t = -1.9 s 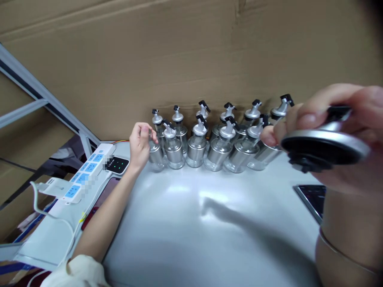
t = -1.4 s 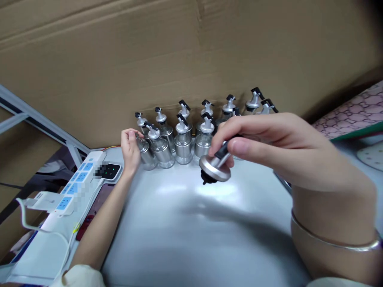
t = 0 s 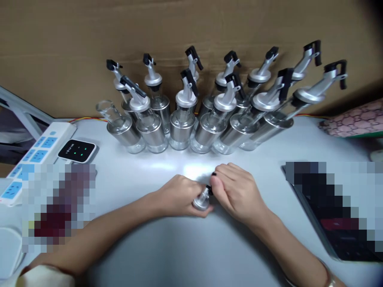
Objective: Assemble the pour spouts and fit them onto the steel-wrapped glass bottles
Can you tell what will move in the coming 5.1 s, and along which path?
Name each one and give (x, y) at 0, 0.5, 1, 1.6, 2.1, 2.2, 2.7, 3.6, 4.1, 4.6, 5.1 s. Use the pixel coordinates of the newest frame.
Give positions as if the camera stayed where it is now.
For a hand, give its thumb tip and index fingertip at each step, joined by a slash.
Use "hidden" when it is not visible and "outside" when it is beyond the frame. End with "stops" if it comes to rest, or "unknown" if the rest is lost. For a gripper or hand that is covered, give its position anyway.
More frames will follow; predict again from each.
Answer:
silver pour spout: (202, 200) (198, 196) (198, 196) (197, 191) (196, 188) (196, 189) (200, 204) (180, 194) (181, 193) (189, 187) (197, 194)
black ribbed stopper: hidden hidden hidden (196, 207) (196, 203) (196, 204) hidden hidden hidden hidden (205, 194)
black spout lever: (212, 180) (209, 169) (208, 165) (207, 172) stops
small black spout tip: hidden (203, 182) (203, 182) (202, 177) (200, 173) (200, 175) (203, 180) (207, 188) (206, 188) hidden hidden
left hand: (212, 211)/(195, 202) (213, 215)/(191, 213) (210, 213)/(192, 212) (205, 205)/(186, 205) (205, 198)/(188, 203) (205, 202)/(187, 203) (214, 231)/(191, 215) (195, 200)/(180, 204) (198, 203)/(184, 204) (194, 194)/(203, 172) (188, 191)/(186, 202)
right hand: (207, 177)/(211, 192) (212, 168)/(209, 171) (213, 171)/(207, 172) (211, 172)/(209, 171) (205, 174)/(198, 175) (203, 177)/(197, 180) (202, 183)/(209, 199) (209, 188)/(204, 192) (207, 192)/(202, 188) (199, 193)/(191, 184) (204, 188)/(210, 205)

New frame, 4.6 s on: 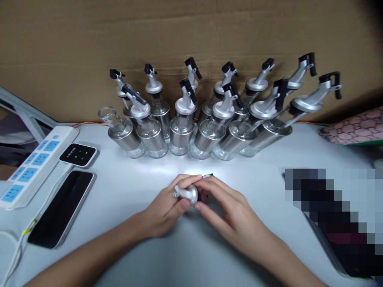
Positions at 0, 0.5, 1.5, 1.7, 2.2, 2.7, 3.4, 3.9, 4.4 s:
silver pour spout: (188, 194) (196, 201) (180, 177) (184, 186) (190, 190) (190, 188) (187, 189) (184, 197) (190, 194)
black ribbed stopper: hidden (204, 202) (187, 173) (192, 182) (199, 192) (200, 188) (196, 187) (193, 199) (199, 194)
left hand: (192, 202)/(202, 179) (187, 199)/(184, 210) (173, 172)/(165, 195) (182, 190)/(172, 206) (183, 195)/(174, 208) (187, 195)/(185, 193) (192, 200)/(187, 200) (185, 196)/(190, 200) (188, 199)/(190, 198)
right hand: (198, 200)/(190, 191) (203, 195)/(209, 213) (223, 193)/(220, 197) (212, 188)/(211, 191) (211, 189)/(210, 196) (213, 188)/(211, 191) (205, 194)/(199, 184) (196, 204)/(196, 193) (200, 194)/(200, 193)

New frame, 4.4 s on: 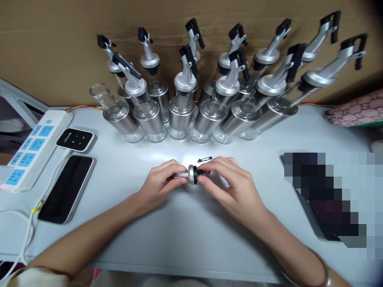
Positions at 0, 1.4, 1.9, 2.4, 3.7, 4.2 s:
silver pour spout: (189, 175) (178, 155) stops
black ribbed stopper: (197, 175) (188, 179) (181, 179) (183, 179) (180, 180) (179, 179)
small black spout tip: (204, 177) (204, 177) (204, 177) (204, 177) (211, 176) (212, 177)
left hand: (187, 179)/(188, 178) (171, 157)/(175, 154) (171, 160)/(172, 157) (183, 182)/(183, 184) (178, 175)/(178, 181) (178, 175)/(178, 179)
right hand: (198, 174)/(199, 174) (195, 184)/(185, 179) (202, 174)/(194, 169) (212, 164)/(205, 160) (215, 176)/(207, 179) (216, 178)/(207, 174)

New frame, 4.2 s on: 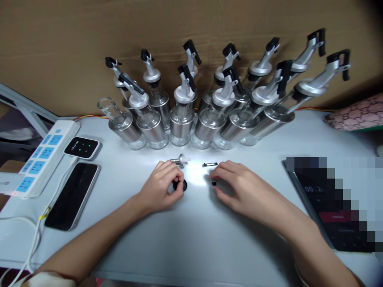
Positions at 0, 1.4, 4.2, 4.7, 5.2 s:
steel-wrapped glass bottle: (152, 128) (144, 131) (201, 225) (198, 237) (146, 136)
silver pour spout: (137, 96) (145, 81) (200, 152) (221, 189) (215, 184)
black spout lever: (130, 83) (141, 53) hidden hidden hidden
left hand: (180, 182)/(180, 185) (207, 226)/(190, 224) unknown
right hand: (217, 185)/(208, 181) (118, 77)/(119, 59) (187, 131)/(210, 144) (202, 227)/(204, 213) (146, 128)/(152, 135)

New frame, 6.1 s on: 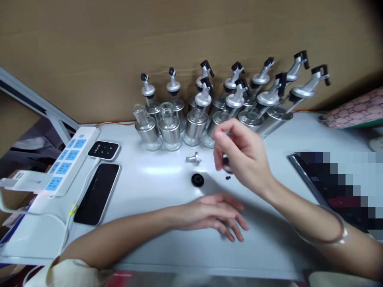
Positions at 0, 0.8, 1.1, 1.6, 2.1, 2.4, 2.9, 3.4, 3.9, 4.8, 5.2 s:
silver pour spout: (227, 163) (217, 187) (218, 188) (221, 192) (223, 196) (223, 197) (223, 197) (224, 202) (224, 195) (222, 192) (222, 193)
black spout lever: hidden (220, 177) (222, 182) (226, 186) (227, 189) (226, 188) (225, 186) (222, 188) (227, 185) (226, 181) (226, 181)
left hand: (235, 213)/(241, 211) (216, 175)/(209, 202) (230, 186)/(206, 207) (231, 191)/(205, 208) (240, 197)/(208, 212) (236, 195)/(210, 215) (237, 195)/(211, 217) (237, 202)/(215, 225) (232, 194)/(222, 219) (218, 174)/(218, 211) (220, 174)/(217, 211)
right hand: (210, 135)/(212, 144) (220, 185)/(211, 170) (221, 199)/(215, 174) (230, 201)/(217, 179) (236, 200)/(218, 185) (234, 200)/(219, 184) (231, 198)/(217, 184) (227, 198)/(216, 190) (221, 187)/(224, 186) (218, 185)/(224, 183) (221, 188)/(225, 184)

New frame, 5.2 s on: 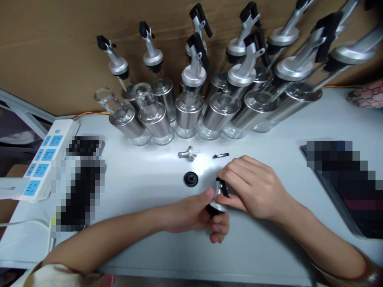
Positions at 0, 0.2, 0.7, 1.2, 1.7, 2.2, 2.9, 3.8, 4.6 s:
black spout lever: (223, 187) (221, 186) (270, 160) (226, 162) (229, 161) (229, 161) (224, 157) (225, 157) (221, 159)
left hand: (215, 180)/(211, 220) (221, 188)/(219, 221) (228, 203)/(210, 219) (230, 201)/(212, 218) stops
right hand: (215, 198)/(222, 187) (218, 201)/(221, 187) (285, 145)/(277, 165) (234, 156)/(233, 163) (241, 157)/(226, 154) (248, 156)/(234, 155) (238, 162)/(225, 162) (239, 159)/(231, 152) (233, 162)/(231, 165)

